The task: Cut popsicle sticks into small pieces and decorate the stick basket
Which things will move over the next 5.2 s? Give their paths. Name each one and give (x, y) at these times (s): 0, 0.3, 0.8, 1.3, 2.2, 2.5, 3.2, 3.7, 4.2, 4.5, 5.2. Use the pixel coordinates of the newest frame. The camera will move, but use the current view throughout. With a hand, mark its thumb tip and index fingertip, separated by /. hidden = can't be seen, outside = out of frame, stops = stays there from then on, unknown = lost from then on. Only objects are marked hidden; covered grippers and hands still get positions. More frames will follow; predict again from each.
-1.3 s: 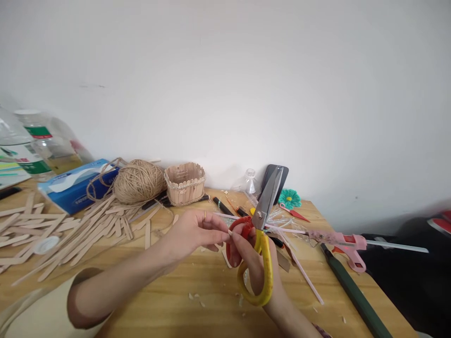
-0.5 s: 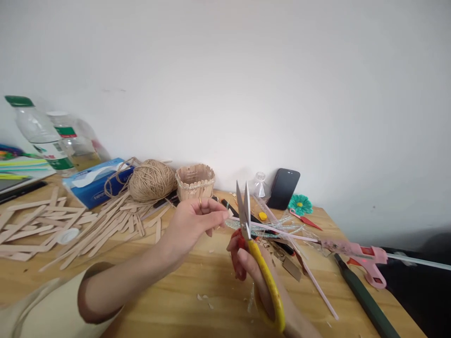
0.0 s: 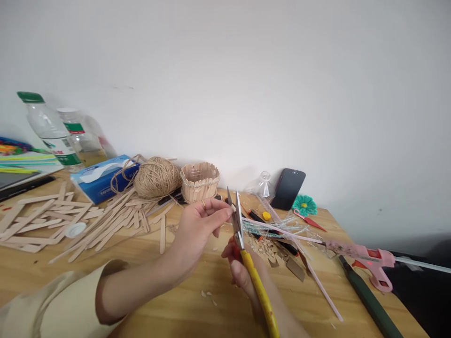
right hand: (230, 262)/(225, 260) (229, 258)/(229, 265) (230, 254)/(235, 264) (234, 256)/(232, 263) (236, 255)/(239, 266) (235, 256)/(241, 266) (234, 254)/(245, 266) (236, 258)/(239, 265) (238, 257)/(240, 268) (236, 258)/(243, 268) (230, 256)/(245, 268)

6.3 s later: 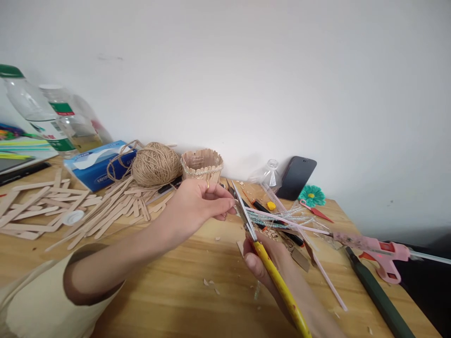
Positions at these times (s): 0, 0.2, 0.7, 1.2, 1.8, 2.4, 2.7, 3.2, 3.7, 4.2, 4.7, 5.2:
scissors with red and yellow handles: (256, 241) (256, 241) (255, 241) (255, 241) (254, 242) (254, 241) (255, 238) (294, 235) (301, 251) (295, 247) (290, 239) (283, 233)
small trimmed popsicle stick piece: (235, 202) (235, 201) (234, 201) (235, 201) (235, 201) (232, 201) (233, 202) (256, 242) (255, 244) (251, 245) (250, 243) (245, 241)
left hand: (236, 202)/(236, 204) (236, 202)/(237, 204) (235, 202)/(235, 203) (235, 201)/(235, 203) (236, 202)/(236, 204) (234, 203)/(234, 206) (234, 202)/(233, 208) (253, 239)/(255, 246) (250, 237)/(253, 241) (249, 238)/(244, 244) (252, 233)/(249, 243) (246, 238)/(241, 242)
right hand: (241, 252)/(252, 261) (240, 252)/(252, 262) (246, 256)/(248, 261) (243, 253)/(250, 261) (235, 250)/(251, 263) (234, 249)/(256, 262) (236, 246)/(257, 264) (258, 245)/(251, 251) (256, 249)/(265, 255) (251, 250)/(260, 250) (249, 249)/(259, 249) (248, 243)/(254, 246)

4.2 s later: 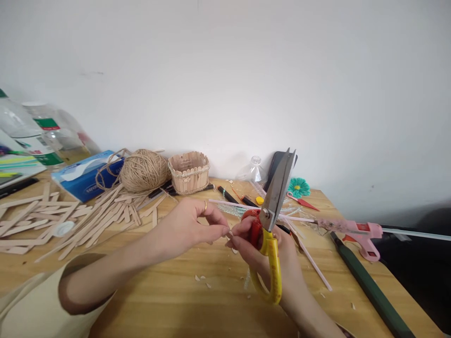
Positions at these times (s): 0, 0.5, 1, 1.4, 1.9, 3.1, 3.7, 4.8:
scissors with red and yellow handles: (267, 230) (264, 224) (259, 220) (256, 223) (262, 224) (260, 221) (231, 238) (245, 226)
small trimmed popsicle stick piece: (230, 234) (229, 232) (225, 231) (225, 236) (221, 234) (222, 221) (218, 202) (216, 206)
left hand: (228, 228)/(225, 234) (230, 223)/(229, 232) (226, 228)/(222, 233) (225, 230)/(224, 237) (222, 232)/(222, 237) (225, 222)/(222, 226) (219, 201)/(217, 208) (216, 209)/(213, 215)
right hand: (229, 237)/(238, 237) (228, 237)/(238, 237) (229, 233)/(234, 235) (227, 233)/(237, 235) (232, 227)/(244, 228) (233, 226)/(235, 225) (215, 252)/(213, 251) (232, 230)/(233, 246)

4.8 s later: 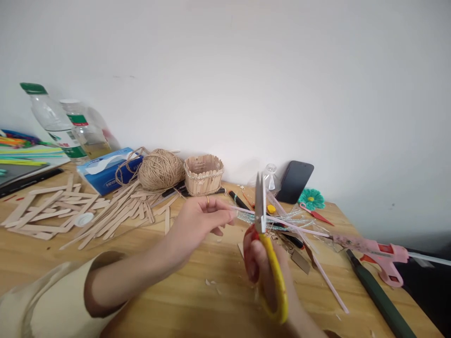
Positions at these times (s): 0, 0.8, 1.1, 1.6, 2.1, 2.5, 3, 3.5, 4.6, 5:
scissors with red and yellow handles: (262, 236) (293, 220) (295, 221) (299, 222) (287, 227) (277, 237) (278, 240) (276, 241) (270, 242) (259, 248)
small trimmed popsicle stick piece: (236, 213) (212, 259) (211, 279) stops
small popsicle stick chip: (219, 239) (219, 239) (219, 239) (220, 239) (229, 237) (249, 236) (252, 245) (250, 246) (246, 229) (242, 219)
left hand: (235, 216)/(232, 222) (207, 258)/(213, 264) (210, 264)/(214, 273) (217, 238)/(219, 241) (227, 236)/(228, 241) (249, 234)/(245, 235) (253, 239)/(248, 243) (249, 236)/(247, 246) (247, 230)/(244, 233) (243, 216)/(242, 218)
right hand: (250, 239)/(248, 255) (287, 221)/(273, 237) unknown

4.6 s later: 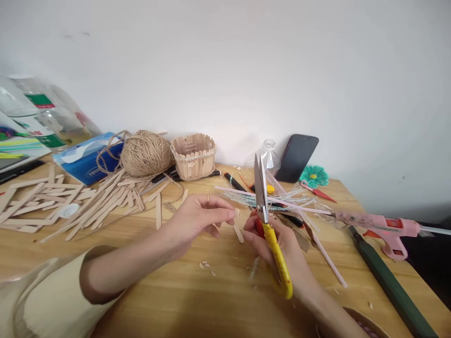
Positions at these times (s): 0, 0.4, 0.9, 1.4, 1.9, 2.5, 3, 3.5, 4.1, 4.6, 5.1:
scissors with red and yellow handles: (266, 224) (253, 231) (283, 225) (278, 225) (273, 228) (270, 226) (268, 230) (278, 226) (279, 224) (275, 227) (272, 221)
small popsicle stick chip: (237, 212) (231, 201) (237, 215) (243, 231) (242, 234) (239, 234) (239, 238) (243, 232) (241, 236) (240, 237) (235, 224)
left hand: (238, 213)/(236, 217) (233, 198)/(232, 201) (237, 215)/(235, 220) (244, 229)/(243, 237) (242, 233)/(248, 234) (238, 231)/(237, 235) (237, 234)/(237, 236) (244, 234)/(243, 235) (230, 247)/(240, 252) (237, 229)/(237, 235) (235, 224)/(233, 228)
right hand: (241, 232)/(249, 236) (233, 242)/(243, 248) (246, 233)/(253, 233) (243, 231)/(251, 235) (241, 239)/(251, 241) (239, 242)/(245, 238) (239, 242)/(247, 240) (242, 238)/(251, 238) (242, 237)/(250, 235) (238, 237)/(249, 236) (239, 234)/(249, 234)

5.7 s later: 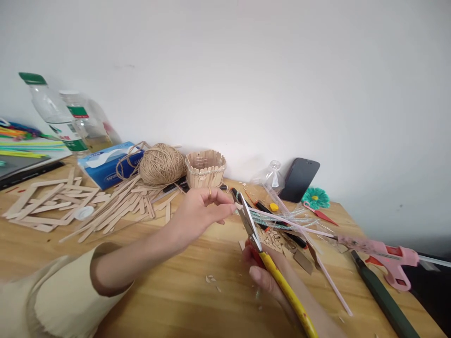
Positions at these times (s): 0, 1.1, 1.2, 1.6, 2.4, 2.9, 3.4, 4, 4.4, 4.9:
small popsicle stick chip: (238, 207) (239, 213) (239, 213) (237, 215) (236, 216) stops
left hand: (237, 207)/(234, 211) (239, 214)/(237, 219) (239, 214)/(237, 219) (236, 218)/(233, 219) stops
right hand: (243, 268)/(246, 269) (248, 267)/(252, 273) (253, 268)/(251, 273) (260, 278)/(252, 278) (256, 276)/(251, 276) (255, 274)/(254, 279) (249, 274)/(256, 278) (244, 270)/(259, 281) (239, 268)/(258, 278) (246, 268)/(253, 277)

